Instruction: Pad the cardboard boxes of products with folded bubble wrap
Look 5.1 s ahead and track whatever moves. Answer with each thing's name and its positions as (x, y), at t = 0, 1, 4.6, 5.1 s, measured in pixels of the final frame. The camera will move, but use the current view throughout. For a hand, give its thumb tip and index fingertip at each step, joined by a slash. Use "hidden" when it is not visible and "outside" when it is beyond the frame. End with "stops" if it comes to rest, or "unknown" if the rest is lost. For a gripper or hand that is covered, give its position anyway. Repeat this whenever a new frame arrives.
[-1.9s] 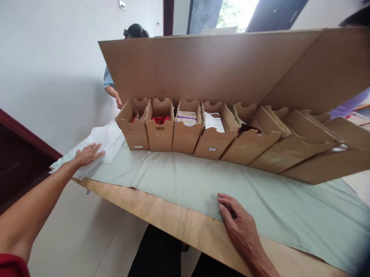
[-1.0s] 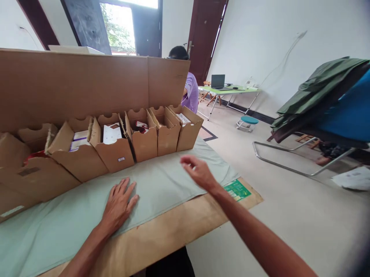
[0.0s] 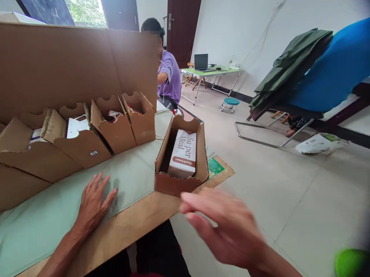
cardboard box with white Super Meal carton: (182, 158) (126, 164) (148, 140) (148, 140)
left hand: (111, 188)/(109, 176) (101, 208)/(93, 170) unknown
right hand: (190, 217)/(177, 203) (164, 155)/(158, 146) unknown

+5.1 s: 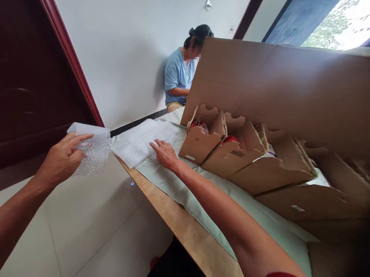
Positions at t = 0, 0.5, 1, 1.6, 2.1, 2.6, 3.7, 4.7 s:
cardboard box with white Super Meal carton: (341, 260) (341, 260) (341, 260) (341, 260) (341, 260) outside outside outside
bubble wrap sheet: (91, 148) (87, 133) (108, 117) (256, 272) (245, 263) (245, 263) outside (241, 253)
left hand: (83, 150)/(93, 138) (88, 136)/(94, 127) (116, 131)/(123, 129) (176, 187)/(179, 179) outside/(300, 248) outside (267, 230)/(256, 228) (233, 251)/(232, 223)
right hand: (158, 151)/(149, 147) (152, 152)/(146, 148) (169, 157)/(159, 154) outside outside unknown

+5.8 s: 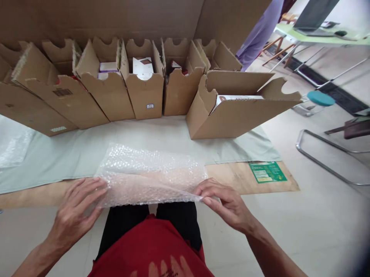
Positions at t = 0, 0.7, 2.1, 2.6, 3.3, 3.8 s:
bubble wrap sheet: (151, 178) (160, 176) (156, 175) (151, 158) (148, 152) (153, 159)
left hand: (100, 199)/(109, 191) (111, 169)/(106, 171) (144, 127)/(147, 117) (136, 188)/(143, 161) (145, 182)/(144, 168) (139, 176)/(143, 172)
right hand: (204, 196)/(201, 202) (210, 180)/(209, 176) (169, 205)/(172, 181) (171, 175)/(162, 171) (163, 181)/(154, 170) (159, 177)/(157, 166)

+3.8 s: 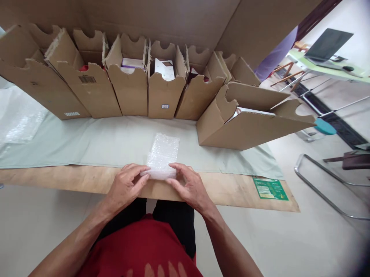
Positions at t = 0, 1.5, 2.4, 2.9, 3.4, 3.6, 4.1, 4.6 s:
cardboard box with white Super Meal carton: (250, 118) (250, 118) (255, 125) (251, 126) (252, 125) (251, 127) (257, 125) (261, 132)
bubble wrap sheet: (162, 158) (165, 183) (261, 102) (242, 106) (234, 105) (227, 110) (225, 117) (223, 124)
left hand: (147, 173)/(151, 169) (165, 187)/(165, 165) (236, 117)/(237, 120) (238, 117)/(239, 122) (235, 117)/(238, 120) (235, 117)/(238, 120) (213, 132)/(211, 110) (227, 156)/(220, 134)
right hand: (167, 177)/(166, 166) (168, 196)/(167, 173) (264, 102)/(275, 104) (231, 105)/(235, 115) (233, 110)/(233, 115) (228, 115)/(230, 116) (361, 125)/(354, 124) (273, 153)/(270, 144)

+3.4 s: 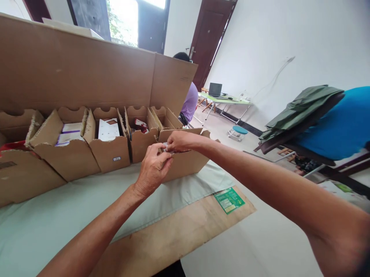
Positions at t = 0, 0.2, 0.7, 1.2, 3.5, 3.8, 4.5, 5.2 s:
cardboard box with white Super Meal carton: (185, 157) (185, 158) (188, 157) (192, 162) (206, 157) (194, 135) (186, 132) (181, 124)
bubble wrap sheet: (166, 147) (164, 151) (164, 157) (165, 163) hidden hidden hidden hidden
cardboard box with red-orange packet: (165, 119) (165, 119) (165, 119) (165, 119) (165, 119) (165, 119) (165, 119) (172, 146)
left hand: (168, 158)/(172, 159) (169, 158)/(172, 159) (160, 172)/(153, 154) (174, 193)/(165, 173) (187, 186)/(181, 167) (190, 157)/(182, 141) (170, 191)/(177, 184) (154, 194)/(158, 182)
right hand: (168, 150)/(171, 153) (167, 154)/(170, 154) (232, 145)/(231, 143) (205, 175)/(204, 166) unknown

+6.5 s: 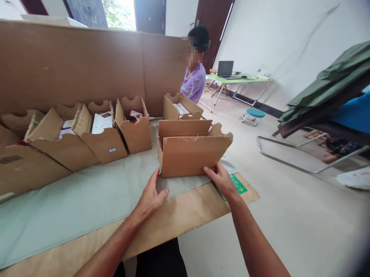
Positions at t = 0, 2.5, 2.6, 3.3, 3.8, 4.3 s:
cardboard box with red-orange packet: (191, 149) (175, 147) stops
bubble wrap sheet: hidden hidden hidden (102, 209) (103, 205) (78, 188)

